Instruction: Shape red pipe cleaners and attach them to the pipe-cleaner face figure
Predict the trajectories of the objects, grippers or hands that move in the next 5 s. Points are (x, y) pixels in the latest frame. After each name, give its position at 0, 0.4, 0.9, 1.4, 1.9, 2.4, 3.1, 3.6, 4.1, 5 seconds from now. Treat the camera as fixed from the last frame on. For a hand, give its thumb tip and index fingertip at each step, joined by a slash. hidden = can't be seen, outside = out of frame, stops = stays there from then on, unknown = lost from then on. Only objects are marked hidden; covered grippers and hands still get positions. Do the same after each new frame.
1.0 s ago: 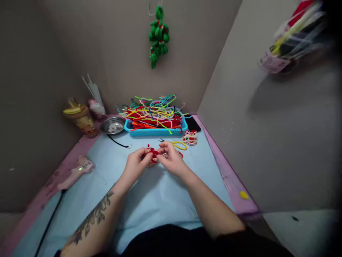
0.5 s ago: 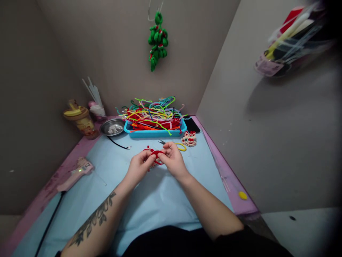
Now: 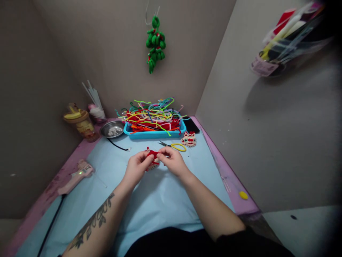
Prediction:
red pipe cleaner piece: (153, 156) (156, 156) (158, 155) (156, 153) (155, 153) (157, 155) (160, 162) (155, 157) (156, 156) (153, 154)
left hand: (155, 156)/(153, 162) (155, 156)/(155, 154) (157, 157)/(156, 158) (155, 154)/(154, 160) (154, 154)/(153, 160) (157, 157)/(156, 162) (160, 161)/(158, 164) (156, 157)/(155, 161) stops

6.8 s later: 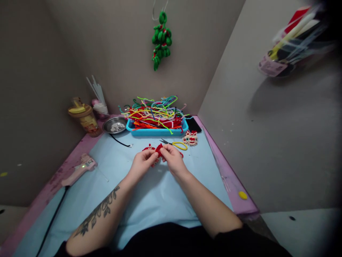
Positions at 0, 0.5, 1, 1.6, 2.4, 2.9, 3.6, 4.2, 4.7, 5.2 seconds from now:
left hand: (159, 153)/(159, 158) (156, 151)/(155, 156) (158, 153)/(157, 152) (153, 151)/(153, 153) (155, 153)/(153, 157) stops
right hand: (160, 148)/(161, 153) (158, 151)/(160, 156) (158, 151)/(160, 155) (156, 155)/(158, 158) (157, 157)/(157, 158) (157, 155)/(158, 157) (158, 152)/(158, 154) (158, 153)/(159, 151) (158, 154)/(161, 150) (161, 154)/(159, 154)

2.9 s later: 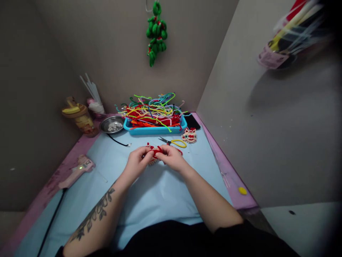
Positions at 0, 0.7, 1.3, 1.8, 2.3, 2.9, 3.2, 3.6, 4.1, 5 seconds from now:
right hand: (155, 154)/(156, 156) (156, 152)/(156, 153) (156, 152)/(157, 150) (156, 153)/(159, 149) (159, 153)/(157, 153) (155, 156)/(157, 154) (156, 154)/(158, 151) (158, 153)/(160, 151) stops

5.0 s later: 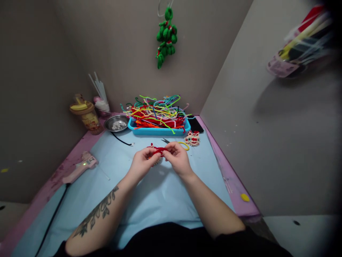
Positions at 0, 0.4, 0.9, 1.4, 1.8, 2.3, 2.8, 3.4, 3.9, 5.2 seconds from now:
right hand: (163, 151)/(166, 149) (162, 152)/(164, 153) (162, 154)/(163, 153) (160, 154)/(160, 152) (161, 150)/(163, 154) (159, 153)/(158, 153) (160, 153)/(159, 153) (160, 153)/(161, 155) stops

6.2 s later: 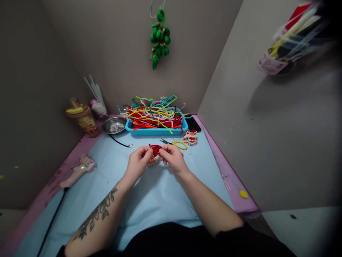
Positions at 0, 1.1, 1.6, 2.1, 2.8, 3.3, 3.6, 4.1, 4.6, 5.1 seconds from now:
left hand: (153, 149)/(153, 154) (157, 151)/(154, 147) (155, 152)/(154, 156) (155, 154)/(156, 158) (154, 151)/(155, 154) (155, 150)/(155, 151) (155, 151)/(154, 153) (156, 151)/(155, 151) (156, 153)/(155, 151) (157, 157)/(157, 157)
right hand: (159, 149)/(161, 153) (159, 151)/(160, 155) (158, 153)/(160, 157) (159, 152)/(161, 155) (159, 152)/(161, 157) (158, 151)/(160, 155) (157, 153)/(157, 151) (159, 151)/(161, 149) (155, 156)/(159, 153) (156, 157)/(159, 154)

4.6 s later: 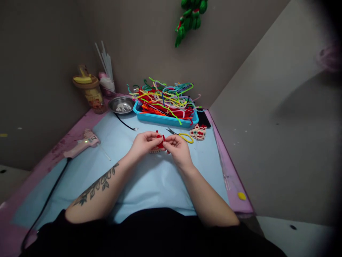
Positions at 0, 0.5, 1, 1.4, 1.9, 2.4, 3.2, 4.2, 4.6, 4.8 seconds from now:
red pipe cleaner piece: (162, 141) (160, 142) (167, 137) (165, 137) (162, 141) (162, 141) (161, 142) (161, 144) stops
left hand: (165, 140)/(162, 138) (164, 144)/(164, 145) (166, 141)/(165, 143) (165, 141)/(163, 145) (161, 137)/(161, 140) (163, 137)/(161, 141) (162, 139)/(162, 141) (160, 140)/(161, 143) stops
right hand: (162, 143)/(165, 141) (162, 144)/(166, 141) (170, 137)/(176, 135) (168, 139)/(173, 136) (164, 142)/(168, 139) (164, 142)/(169, 138) (164, 142)/(163, 141) (163, 145)/(159, 139) stops

